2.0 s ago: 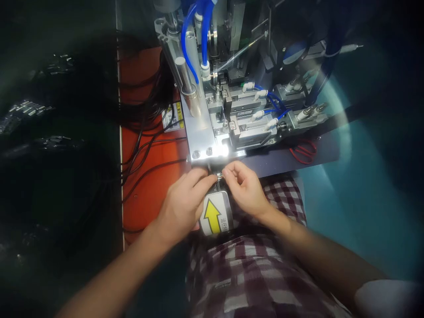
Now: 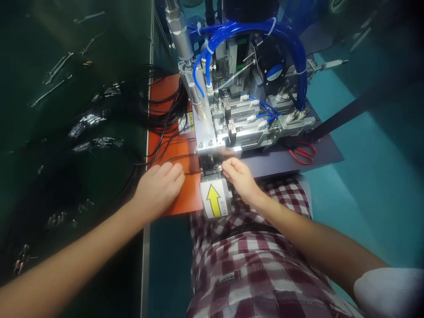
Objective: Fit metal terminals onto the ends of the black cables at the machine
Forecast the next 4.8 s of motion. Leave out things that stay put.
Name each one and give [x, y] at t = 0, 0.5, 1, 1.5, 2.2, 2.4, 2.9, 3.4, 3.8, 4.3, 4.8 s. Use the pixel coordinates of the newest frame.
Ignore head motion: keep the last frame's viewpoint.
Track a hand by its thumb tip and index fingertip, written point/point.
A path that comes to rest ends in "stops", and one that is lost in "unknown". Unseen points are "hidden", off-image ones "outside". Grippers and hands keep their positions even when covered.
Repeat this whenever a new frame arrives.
black cable (first): [132, 190] [145, 184] [151, 178] [146, 163] [156, 162] stops
black cable (second): hidden hidden hidden hidden hidden [121, 192] [142, 189] [149, 196] [153, 203] [157, 192] [140, 191]
left hand: [173, 178]/[182, 181] [170, 186]/[185, 173] [172, 186]/[185, 175] [173, 171]/[180, 161] [138, 215]/[145, 204] [89, 237]/[99, 236] [163, 209]/[175, 192] [154, 287]/[164, 275] [151, 287]/[163, 285] [170, 264]/[179, 255] [209, 191]/[214, 192]
right hand: [221, 162]/[229, 173] [237, 164]/[246, 177] [254, 216]/[265, 222] [250, 215]/[260, 222] [260, 219]/[267, 227] unknown

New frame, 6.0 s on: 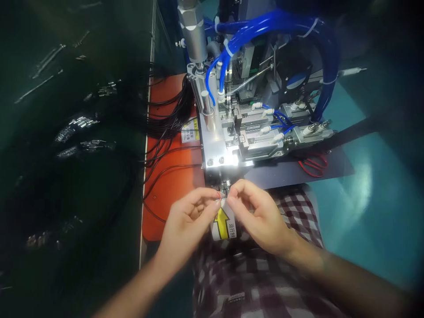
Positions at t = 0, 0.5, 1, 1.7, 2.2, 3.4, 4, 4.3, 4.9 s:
left hand: [222, 202]/[221, 197] [223, 206]/[219, 208] [224, 206]/[221, 204] [219, 200]/[217, 199] [221, 204]/[220, 198] [221, 199]/[216, 205] [222, 200]/[218, 205] [221, 201]/[217, 206] [227, 209]/[222, 211]
right hand: [230, 199]/[232, 205] [228, 205]/[231, 205] [224, 202]/[226, 209] [225, 196]/[226, 198] [222, 200]/[225, 209] [231, 203]/[223, 197] [231, 202]/[223, 203] [231, 202]/[221, 200] [228, 200]/[228, 207]

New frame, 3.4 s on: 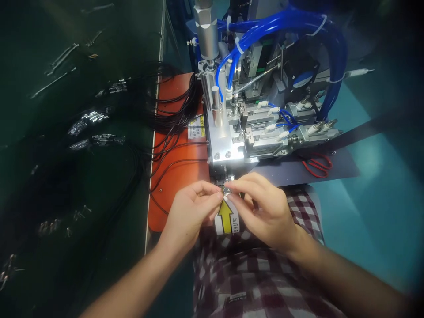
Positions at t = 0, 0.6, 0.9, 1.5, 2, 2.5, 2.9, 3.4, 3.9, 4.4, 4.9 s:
left hand: [226, 192]/[221, 198] [227, 193]/[222, 198] [226, 194]/[221, 199] [231, 202]/[227, 204] [230, 206]/[226, 211] [229, 203]/[225, 210] [234, 193]/[230, 199] [231, 188]/[225, 197] stops
right hand: [236, 196]/[228, 190] [235, 196]/[228, 196] [235, 196]/[226, 193] [232, 194]/[232, 201] [235, 193]/[232, 197] [229, 198]/[232, 202] [235, 189]/[237, 192] [234, 185]/[236, 189] [236, 189]/[236, 191] [237, 194]/[239, 201] [235, 187]/[238, 194]

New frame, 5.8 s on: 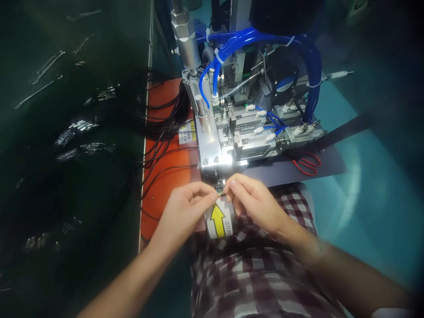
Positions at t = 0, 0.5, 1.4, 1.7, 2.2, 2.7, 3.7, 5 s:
black cable (second): [144, 213] [146, 212] [153, 206] stops
left hand: [221, 192]/[218, 201] [222, 194]/[220, 196] [213, 189]/[225, 182] stops
right hand: [227, 184]/[227, 198] [227, 188]/[231, 197] [228, 176]/[233, 187] [228, 177]/[233, 186] [231, 179]/[229, 186] [230, 179]/[231, 187] [232, 183]/[232, 189] [229, 178]/[229, 183]

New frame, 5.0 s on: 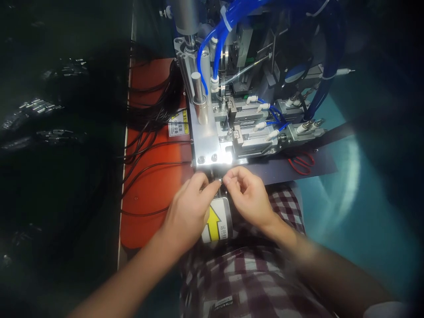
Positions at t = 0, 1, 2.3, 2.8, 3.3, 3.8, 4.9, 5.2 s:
black cable (second): [131, 214] [123, 222] [129, 221] [126, 223] [127, 226] [117, 248] [87, 281] [90, 264]
left hand: [206, 191]/[220, 183] [205, 192]/[220, 186] [205, 193]/[217, 184] [201, 192]/[215, 184] [200, 191]/[214, 184] [203, 191]/[216, 186] [167, 208]/[187, 189] [170, 207]/[187, 191]
right hand: [226, 178]/[226, 183] [220, 177]/[223, 183] [228, 172]/[232, 190] [225, 178]/[229, 189] [226, 175]/[229, 189] [225, 177]/[230, 189] [225, 181]/[233, 193] [263, 201]/[267, 212]

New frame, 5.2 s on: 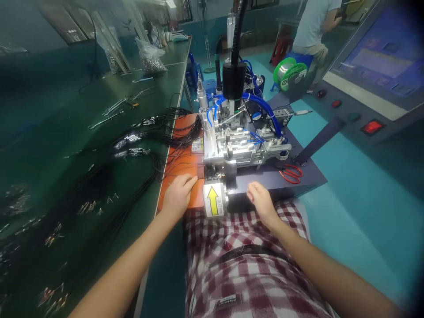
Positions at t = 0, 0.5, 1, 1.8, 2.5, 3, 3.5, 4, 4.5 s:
black cable (second): [162, 179] [159, 189] [163, 163] [174, 165] stops
black cable (third): hidden hidden hidden [144, 183] [147, 183] [156, 185] [166, 181] [166, 180] [171, 171]
left hand: [189, 186]/[199, 179] [196, 186]/[197, 179] [197, 169]/[196, 161] [130, 204]/[133, 208] [137, 197]/[140, 198] [155, 174]/[163, 173] [180, 201]/[177, 210] [206, 185]/[210, 186] [221, 174]/[222, 179]
right hand: [245, 184]/[251, 197] [246, 227]/[255, 236] [247, 222]/[255, 232] [234, 221]/[247, 231] [225, 221]/[235, 234] [175, 193]/[170, 206] [221, 187]/[222, 198] [217, 181]/[218, 182] [222, 174]/[222, 178]

